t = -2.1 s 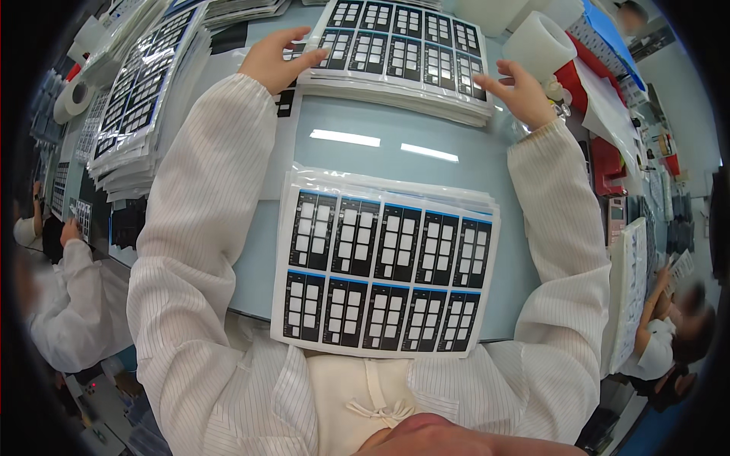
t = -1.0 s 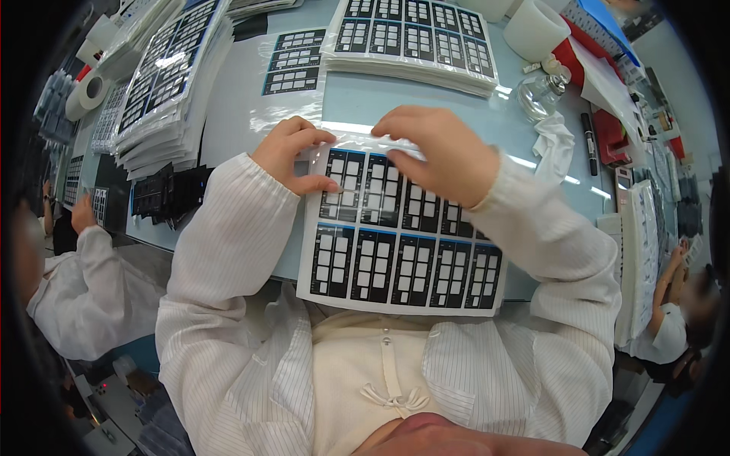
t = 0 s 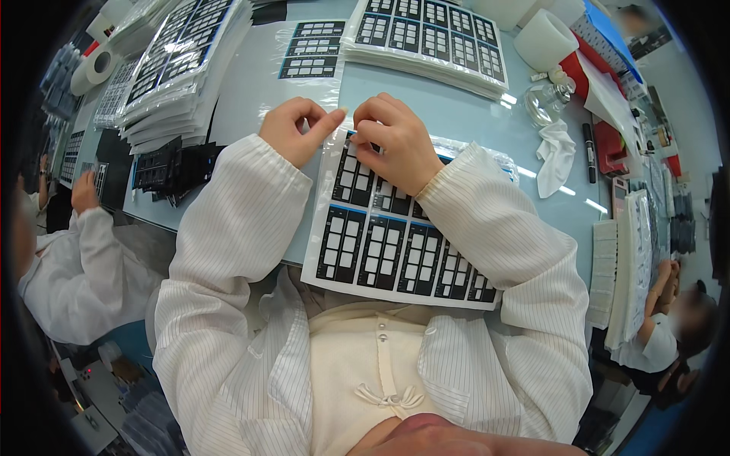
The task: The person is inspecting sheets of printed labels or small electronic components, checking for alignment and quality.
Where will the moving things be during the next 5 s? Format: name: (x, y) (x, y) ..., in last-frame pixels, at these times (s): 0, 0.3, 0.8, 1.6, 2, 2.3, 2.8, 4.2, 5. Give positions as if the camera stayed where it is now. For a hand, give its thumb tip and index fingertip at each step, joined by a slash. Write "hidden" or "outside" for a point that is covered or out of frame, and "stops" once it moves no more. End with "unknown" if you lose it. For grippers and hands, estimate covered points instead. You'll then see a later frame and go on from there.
clear protective plastic film: (399, 218) (403, 219) (408, 217) (404, 215) (428, 226) (455, 270) (537, 330) hidden hidden
left hand: (336, 119)/(322, 124) (353, 128)/(338, 138) (347, 131)/(337, 136) (354, 222)/(361, 157) (354, 209)/(372, 164) (354, 207)/(373, 162) (355, 206)/(370, 157) (189, 337)/(186, 335) (188, 337)/(184, 339)
right hand: (362, 140)/(367, 141) (378, 156)/(384, 156) (450, 250)/(449, 247) (432, 240)/(433, 236) (467, 259)/(469, 262) (529, 294)/(527, 299) (583, 354)/(579, 357) (502, 228)/(515, 204) (514, 217)/(516, 198)

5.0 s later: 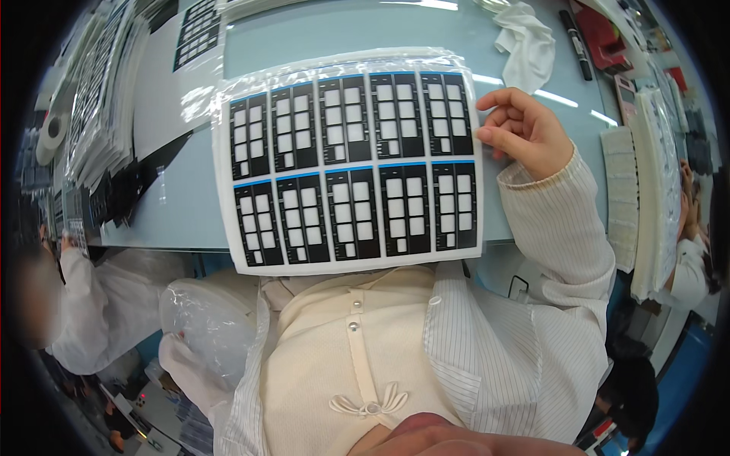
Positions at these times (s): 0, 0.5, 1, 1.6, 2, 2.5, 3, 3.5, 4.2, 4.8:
printed label sheet with black panels: (347, 168) (348, 163) (352, 170) (344, 169) (332, 160) (339, 158) (339, 150) (332, 153) (337, 160) (339, 155)
left hand: (193, 337)/(191, 340) (189, 173)/(193, 175) (219, 103)/(222, 98) (226, 116)/(218, 115) (209, 98)/(203, 102) (198, 92)/(204, 91) (219, 121)/(225, 132) (203, 125)/(207, 141) (200, 126)/(201, 145) unknown
right hand: (482, 135)/(482, 110) (472, 102)/(470, 73) (464, 70)/(468, 65) (464, 69)/(467, 63) (470, 65)/(468, 53) (488, 128)/(476, 122) (493, 115)/(484, 108) (494, 114)/(488, 114) stops

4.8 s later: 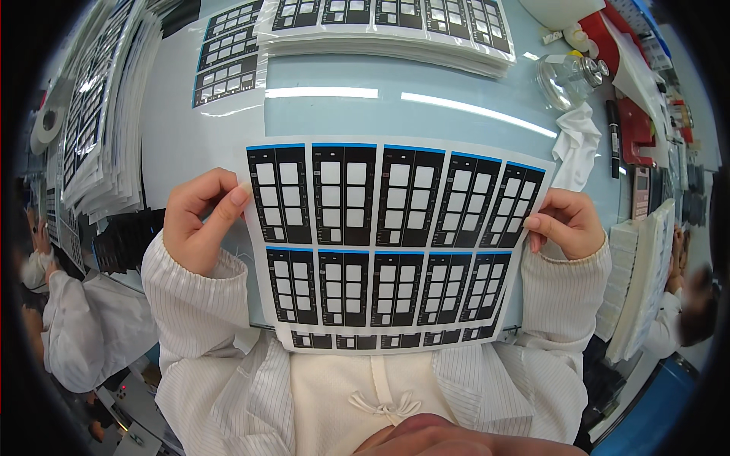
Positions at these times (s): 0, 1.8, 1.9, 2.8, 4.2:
right hand: (533, 221)/(527, 221) (522, 251)/(524, 253) (521, 256)/(524, 258) (530, 259)/(532, 270) (528, 257)/(530, 267)

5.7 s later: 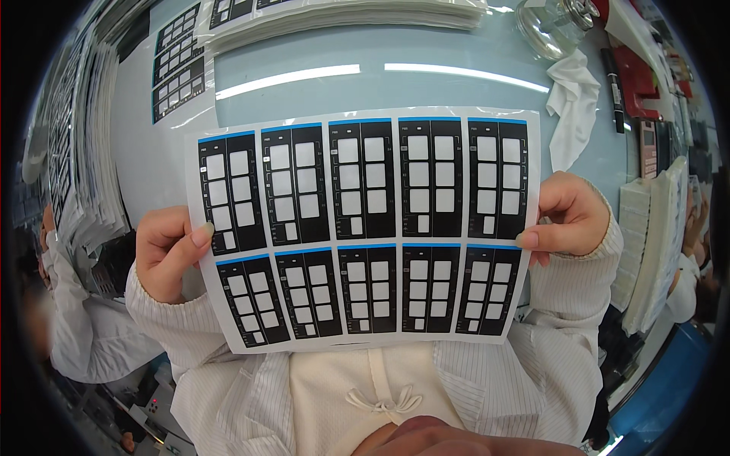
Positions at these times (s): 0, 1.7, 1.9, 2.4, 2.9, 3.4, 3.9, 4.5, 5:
printed label sheet with black panels: (365, 242) (371, 239) (371, 239) (371, 236) (372, 237) (374, 233) (366, 230) (368, 225) (366, 216)
left hand: (199, 233)/(193, 258) (208, 231)/(201, 257) (210, 231)/(202, 259) (210, 225)/(205, 254) (211, 223)/(206, 254) (218, 226)/(211, 255) (215, 216)/(211, 252) (206, 204)/(223, 232) (213, 204)/(223, 234)
right hand: (526, 240)/(525, 247) (534, 227)/(536, 235) (538, 224)/(536, 230) (541, 221)/(538, 227) (538, 221)/(538, 227) (538, 220)/(534, 224) (550, 207)/(536, 212) (550, 202)/(538, 210) (537, 197)/(536, 207)

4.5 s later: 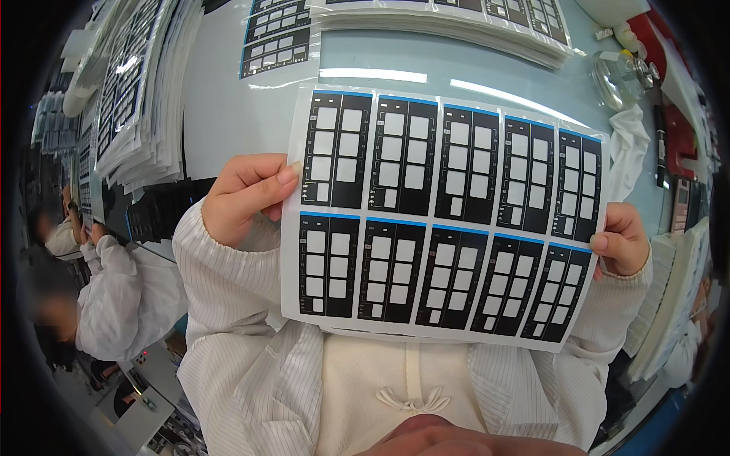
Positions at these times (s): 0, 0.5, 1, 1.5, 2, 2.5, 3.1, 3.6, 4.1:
printed label sheet with black panels: (453, 225) (451, 216) (449, 214) (465, 158) (466, 148) (470, 152) (470, 155) (470, 154) (462, 173)
left hand: (293, 171)/(300, 203) (300, 172)/(298, 204) (308, 255)/(298, 244) (294, 194)/(286, 207) (286, 180)/(273, 198) (287, 181)/(273, 197) (273, 177)/(272, 190) (267, 172)/(266, 187) (279, 181)/(272, 197)
right hand: (597, 236)/(586, 243) (587, 230)/(584, 240) (573, 232)/(574, 242) (610, 194)/(601, 203) (616, 189)/(603, 195) (616, 192)/(604, 199) (611, 194)/(602, 210) (610, 197)/(601, 216) (589, 196)/(581, 215)

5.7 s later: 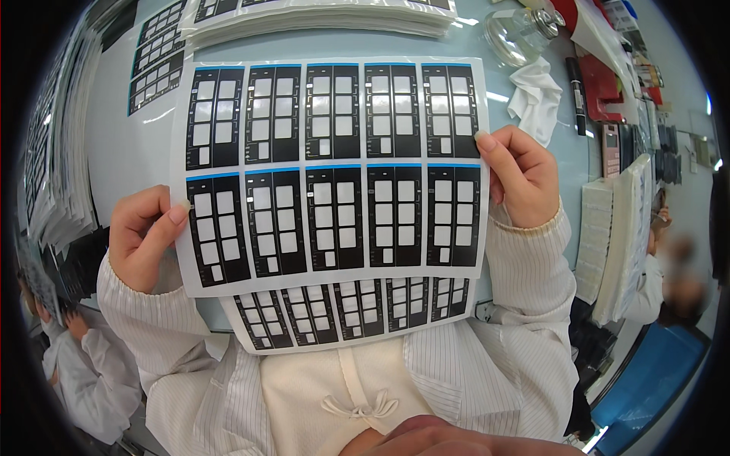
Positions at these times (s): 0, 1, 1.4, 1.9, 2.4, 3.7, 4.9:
printed label sheet with black panels: (333, 163) (347, 158) (349, 161) (345, 163) (343, 164) (344, 165) (343, 170)
left hand: (181, 208)/(168, 232) (168, 199)/(162, 223) (171, 196)/(166, 222) (170, 199)/(164, 224) (170, 202)/(165, 226) (182, 211)/(176, 223) (189, 220)/(180, 235)
right hand: (485, 139)/(483, 159) (491, 130)/(489, 157) (494, 130)/(494, 157) (491, 133)/(491, 158) (491, 138)/(491, 161) (507, 133)/(504, 152) (510, 130)/(509, 149)

